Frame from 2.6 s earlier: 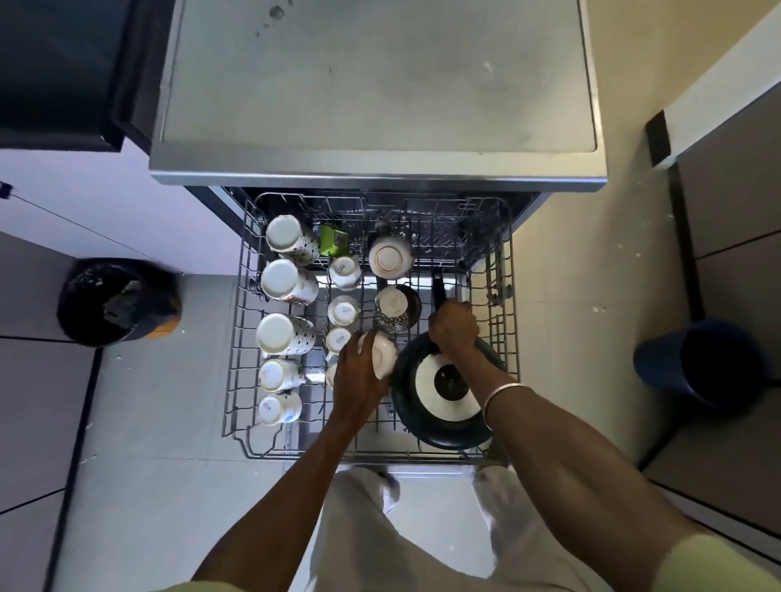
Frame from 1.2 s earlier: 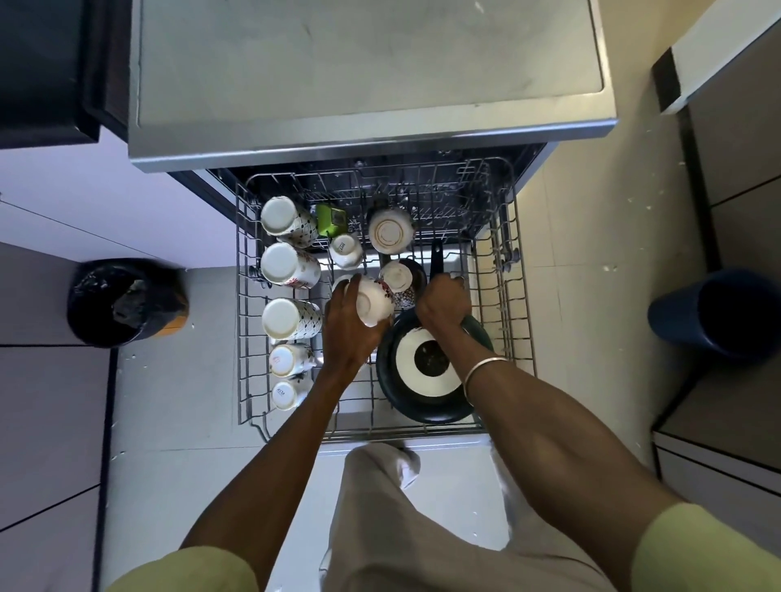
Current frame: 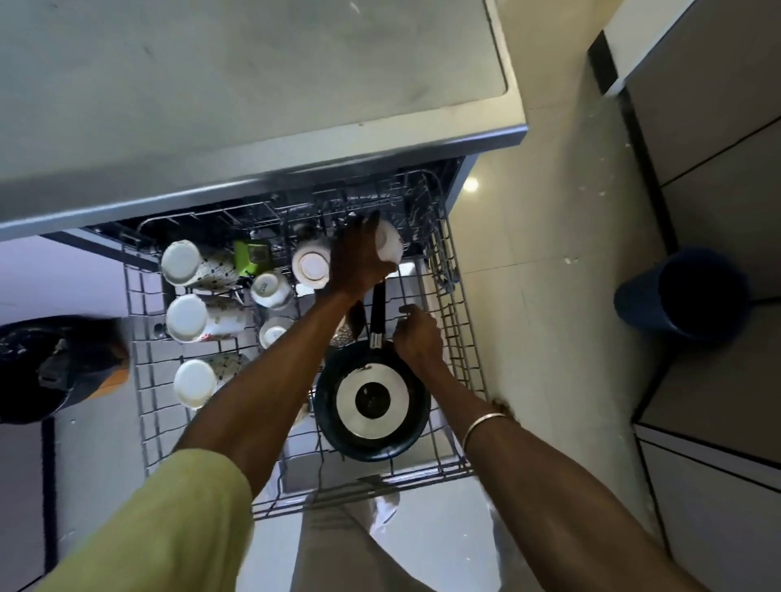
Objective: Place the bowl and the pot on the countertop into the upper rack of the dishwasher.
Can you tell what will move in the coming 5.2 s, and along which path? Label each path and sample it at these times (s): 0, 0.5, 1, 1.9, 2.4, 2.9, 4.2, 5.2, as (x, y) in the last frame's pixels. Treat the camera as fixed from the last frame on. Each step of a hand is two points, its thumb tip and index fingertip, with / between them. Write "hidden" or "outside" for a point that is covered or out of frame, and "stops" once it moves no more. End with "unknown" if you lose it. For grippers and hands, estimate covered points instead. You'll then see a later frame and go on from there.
white floral bowl: (383, 243) (388, 234) (384, 236) (333, 137) stops
upper dishwasher rack: (303, 348) (303, 348) (303, 348) (303, 348) (303, 348) (303, 348) (307, 363) (289, 247)
left hand: (398, 265)/(374, 211) (406, 256)/(377, 205) (402, 262)/(361, 207) (267, 434)/(269, 398) outside/(285, 581) (279, 567)/(282, 537) (293, 444)/(299, 434) (283, 312)/(274, 288)
right hand: (402, 329)/(404, 310) (405, 323)/(404, 303) (410, 320)/(404, 302) (355, 430)/(352, 406) (376, 562)/(366, 519) (348, 534)/(340, 506) (344, 436)/(338, 412) (317, 302)/(317, 271)

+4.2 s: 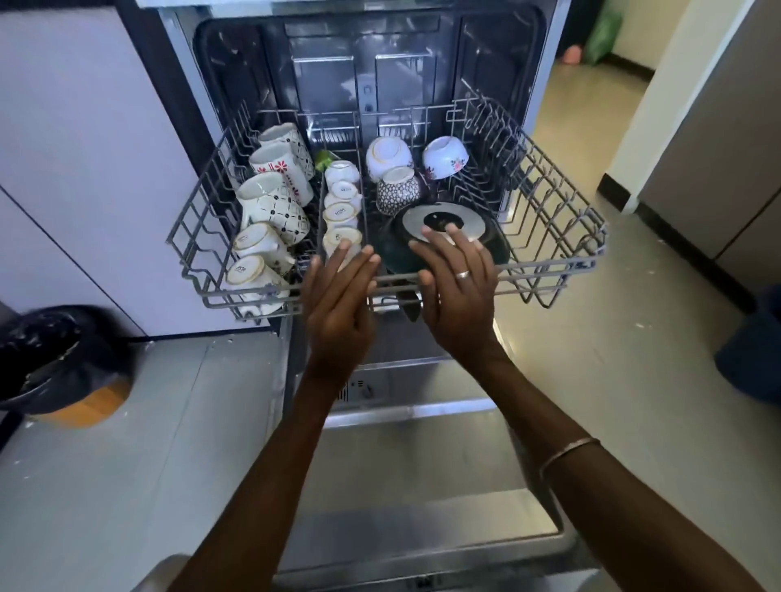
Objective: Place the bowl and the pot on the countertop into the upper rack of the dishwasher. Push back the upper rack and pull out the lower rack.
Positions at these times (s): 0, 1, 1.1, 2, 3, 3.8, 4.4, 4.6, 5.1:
upper dishwasher rack: (384, 214) (377, 144) (376, 140) (374, 121) (373, 132) stops
lower dishwasher rack: hidden (382, 238) (382, 238) (382, 238) (382, 238) (387, 236) (388, 248) (385, 256) (383, 255)
left hand: (358, 275)/(369, 255) (363, 182)/(360, 155) (356, 175)/(353, 151) (346, 159)/(356, 113) (372, 249)/(375, 242) (368, 251)/(378, 235) (377, 268)/(378, 261) (376, 281)/(380, 275) (375, 271)/(375, 269)
right hand: (430, 262)/(423, 237) (401, 171)/(405, 142) (393, 167)/(398, 139) (383, 151)/(390, 103) (386, 144)/(388, 106) (405, 241)/(398, 237) (406, 263)/(402, 261) (408, 281)/(406, 285) (414, 276)/(408, 275)

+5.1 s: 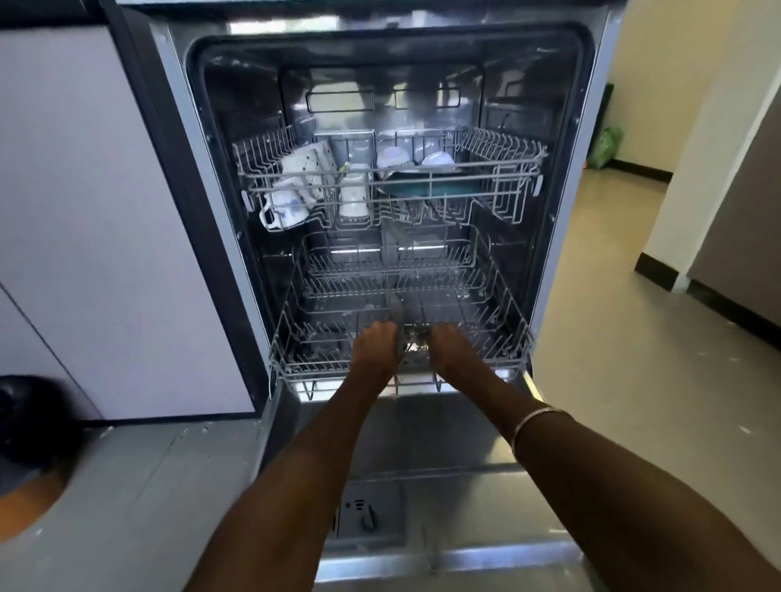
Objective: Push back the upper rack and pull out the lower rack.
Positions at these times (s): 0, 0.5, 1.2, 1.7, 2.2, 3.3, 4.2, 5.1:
lower dishwasher rack: (398, 315) (400, 318) (403, 328) (404, 330) (401, 311) (405, 352) (415, 430) (403, 416)
left hand: (386, 338)/(387, 336) (380, 338)/(388, 337) (389, 361)/(393, 353) (378, 370)/(378, 359) (376, 327)/(372, 315) (373, 404)/(367, 384) outside/(375, 570) unknown
right hand: (438, 347)/(430, 345) (436, 336)/(431, 329) (446, 359)/(439, 352) (449, 353)/(442, 347) (436, 323)/(433, 315) (446, 398)/(450, 384) outside/(499, 557) unknown

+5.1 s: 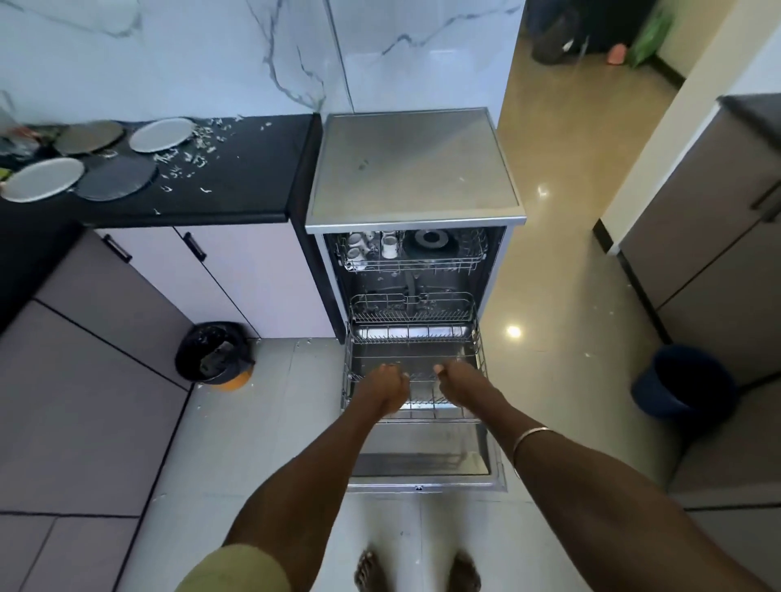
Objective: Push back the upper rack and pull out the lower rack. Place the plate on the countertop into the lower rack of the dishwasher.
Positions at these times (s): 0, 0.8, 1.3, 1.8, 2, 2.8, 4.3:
gray speckled plate: (116, 177) (116, 177) (116, 177) (116, 177) (116, 177) (116, 177) (108, 153)
cream plate: (162, 134) (162, 134) (162, 134) (162, 134) (162, 134) (162, 134) (148, 116)
left hand: (405, 372)/(399, 380) (332, 354)/(334, 367) (173, 333)/(181, 343) (119, 267)/(128, 283) (103, 235)/(114, 245) (80, 167)/(81, 176) (92, 141)/(62, 150)
right hand: (439, 372)/(444, 384) (378, 349)/(389, 352) (228, 321)/(248, 321) (162, 258)/(181, 257) (149, 222)/(160, 225) (150, 157)/(150, 162) (150, 118)/(167, 111)

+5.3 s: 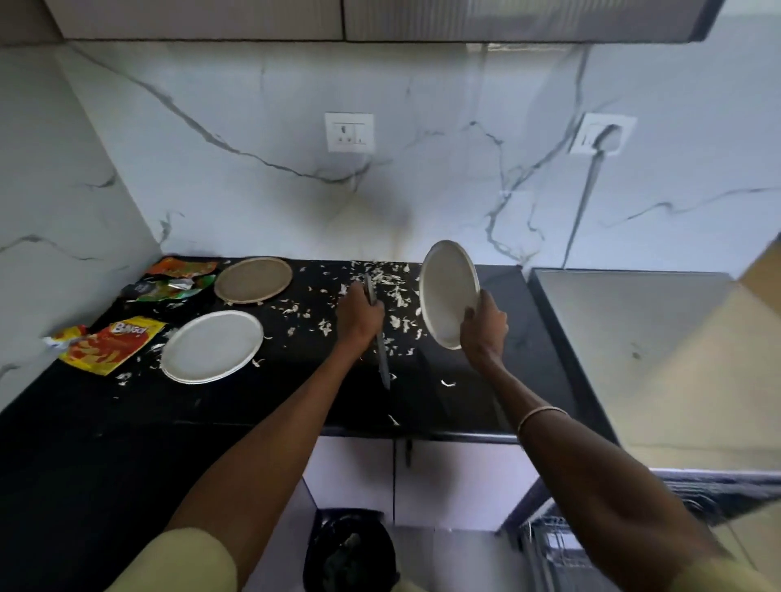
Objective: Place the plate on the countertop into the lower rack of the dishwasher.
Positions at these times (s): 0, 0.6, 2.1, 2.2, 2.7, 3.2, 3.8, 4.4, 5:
gray speckled plate: (378, 332) (471, 425) outside outside outside outside outside outside outside
cream plate: (448, 294) (622, 442) outside outside outside outside outside outside outside
left hand: (378, 298)/(370, 298) (514, 427)/(495, 415) outside outside outside outside outside outside outside
right hand: (474, 311)/(474, 300) (671, 475)/(660, 447) outside outside outside outside outside outside outside

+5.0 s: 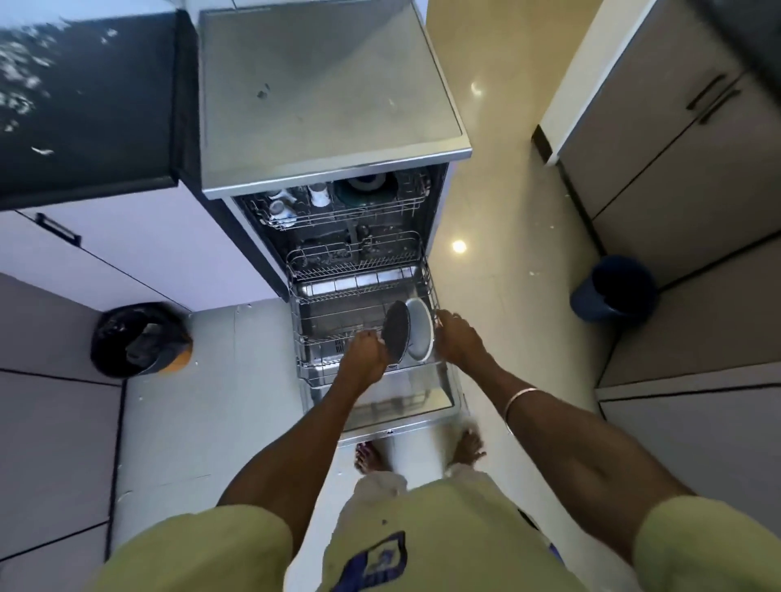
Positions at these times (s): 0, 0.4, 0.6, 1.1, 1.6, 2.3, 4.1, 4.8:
left hand: (381, 340)/(374, 344) (345, 355)/(338, 354) (305, 379)/(303, 376) (67, 429)/(76, 421) outside outside outside outside
right hand: (437, 334)/(439, 321) (414, 343)/(417, 342) (382, 364)/(385, 359) (211, 358)/(219, 356) (6, 279)/(25, 262) outside outside outside

